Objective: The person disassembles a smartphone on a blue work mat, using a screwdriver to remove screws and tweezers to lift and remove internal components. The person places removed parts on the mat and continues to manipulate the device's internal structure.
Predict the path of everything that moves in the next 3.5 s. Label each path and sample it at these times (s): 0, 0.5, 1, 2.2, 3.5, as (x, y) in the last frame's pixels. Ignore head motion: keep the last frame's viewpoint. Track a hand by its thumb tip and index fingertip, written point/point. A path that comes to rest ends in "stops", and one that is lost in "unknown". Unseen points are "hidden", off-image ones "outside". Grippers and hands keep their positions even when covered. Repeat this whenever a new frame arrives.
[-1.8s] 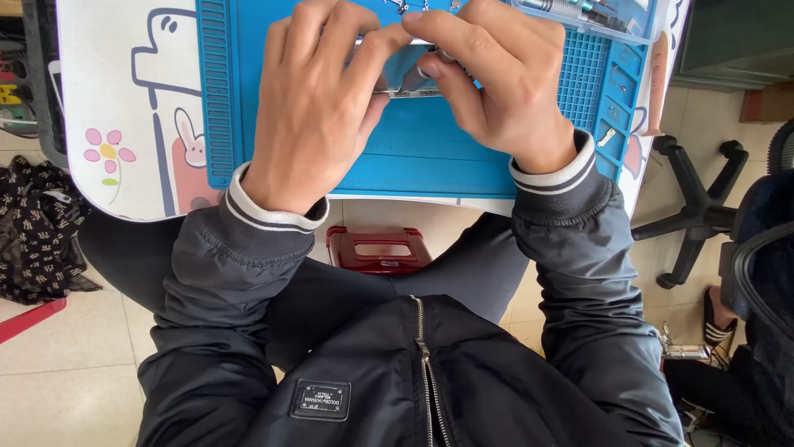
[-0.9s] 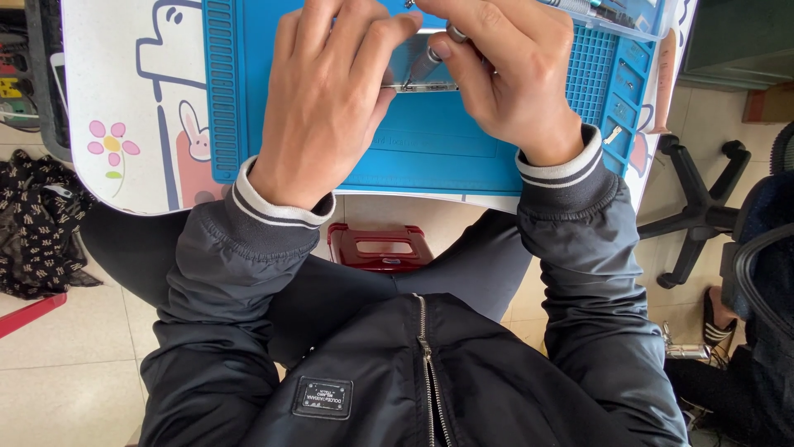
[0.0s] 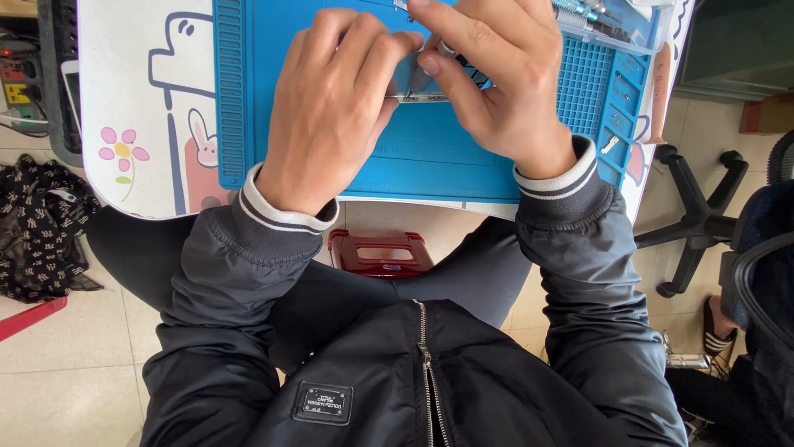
precision screwdriver: (437, 55) (437, 52) (437, 58) (443, 55) (625, 26)
left hand: (387, 76)/(405, 44) (382, 73)/(403, 43) (368, 73)/(397, 34) (361, 83)/(366, 26) (355, 79)/(358, 50)
right hand: (426, 53)/(418, 13) (423, 48)/(416, 19) (420, 72)/(411, 16) (440, 45)/(428, 24) (623, 13)/(621, 21)

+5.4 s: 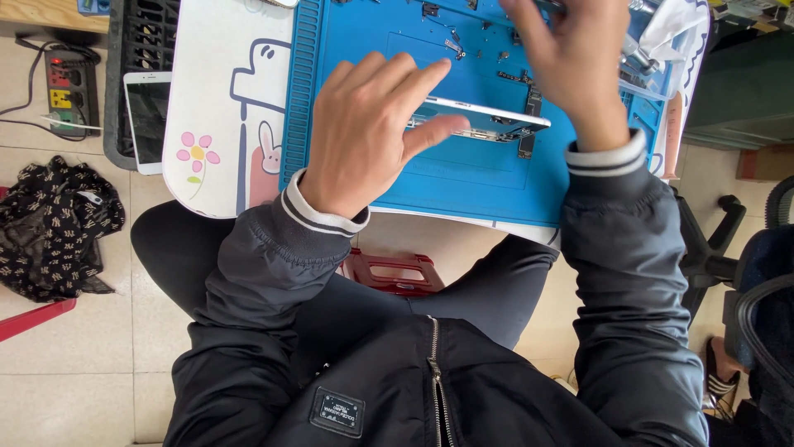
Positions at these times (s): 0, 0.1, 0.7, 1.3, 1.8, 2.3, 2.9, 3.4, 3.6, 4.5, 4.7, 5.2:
opened white smartphone: (465, 117) (467, 121) (480, 114) (481, 113) (482, 113) (481, 112) (467, 99) stops
curved metal tweezers: (552, 7) (558, 27) (526, 93) (534, 87) (528, 90) (526, 89) (529, 134) (502, 129) (501, 129) (495, 138) stops
left hand: (467, 122)/(443, 71) (461, 97)/(438, 83) (467, 86)/(472, 84) (464, 80)/(465, 79) (464, 80)/(464, 79) (466, 79)/(465, 81) (432, 83)/(442, 72) (429, 83)/(439, 68) stops
right hand: outside/(532, 9) (530, 24)/(527, 30) (509, 88)/(494, 88) (523, 84)/(510, 80) (514, 84)/(504, 86) (512, 81)/(503, 89) (517, 119)/(506, 136) (487, 115)/(479, 127) (486, 114)/(479, 128) (482, 129)/(474, 126) stops

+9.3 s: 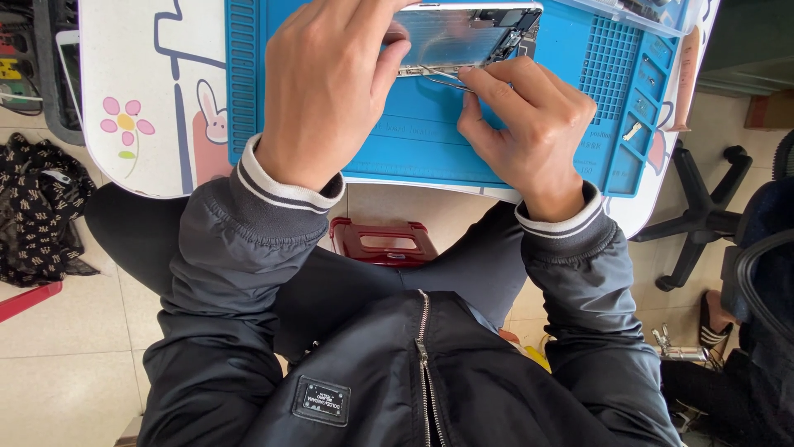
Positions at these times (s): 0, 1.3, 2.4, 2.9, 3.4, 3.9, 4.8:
left hand: (387, 23)/(402, 12) (400, 26)/(408, 6) (401, 31)/(411, 9) (400, 33)/(410, 12) (400, 29)/(412, 9) (397, 27)/(411, 10) (401, 49)/(416, 8)

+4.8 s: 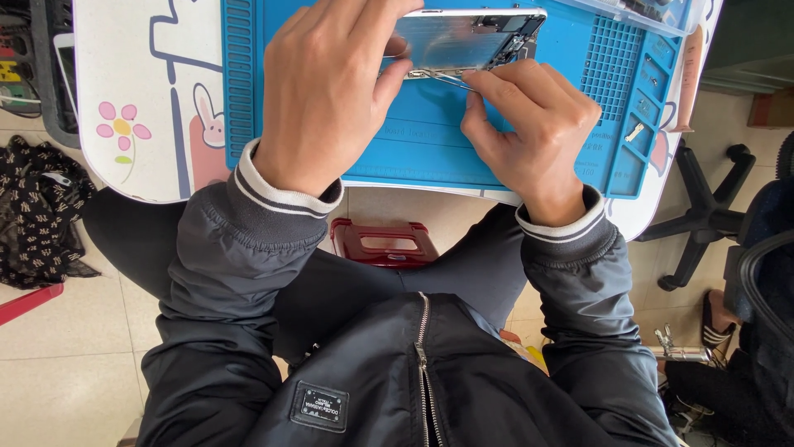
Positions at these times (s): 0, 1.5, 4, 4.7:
opened white smartphone: (452, 42) (452, 55) (456, 60) (467, 68)
curved metal tweezers: (489, 93) (592, 86) hidden (588, 24)
left hand: (401, 52)/(415, 11) (402, 49)/(400, 47) (447, 25)/(445, 13) (469, 38)/(473, 39)
right hand: (478, 80)/(463, 79) (613, 98)/(589, 71) unknown

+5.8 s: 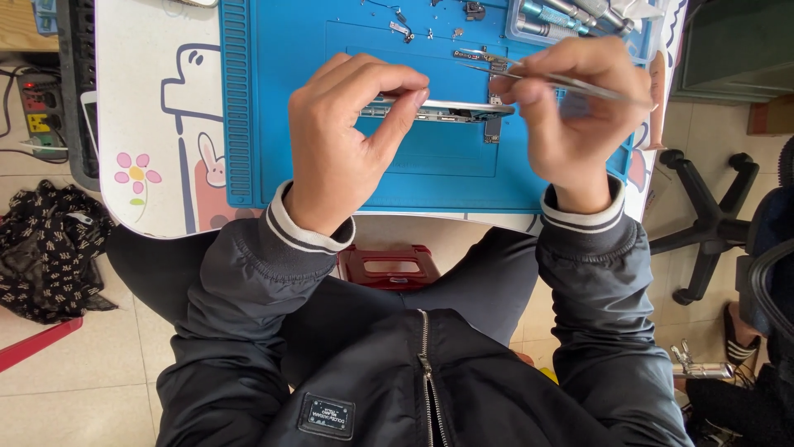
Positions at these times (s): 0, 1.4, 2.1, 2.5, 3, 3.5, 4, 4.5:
opened white smartphone: (432, 109) (429, 109) (431, 110) (432, 104) (418, 90) (412, 83) stops
curved metal tweezers: (558, 81) (506, 122) (519, 104) (545, 82) (485, 110) (453, 117) (455, 111) (455, 109)
left hand: (423, 81)/(425, 89) (425, 80)/(424, 86) (426, 83)/(426, 90) (417, 98)/(414, 83) (370, 81)/(386, 70) (366, 86)/(381, 57) (367, 85)/(378, 63) (369, 84)/(379, 63)
right hand: (527, 84)/(533, 67) (468, 114)/(478, 112) (488, 104)/(485, 92) (528, 75)/(516, 74) (459, 108)/(450, 110) (428, 113)/(430, 114) (429, 105)/(426, 110) (428, 104)/(425, 109)

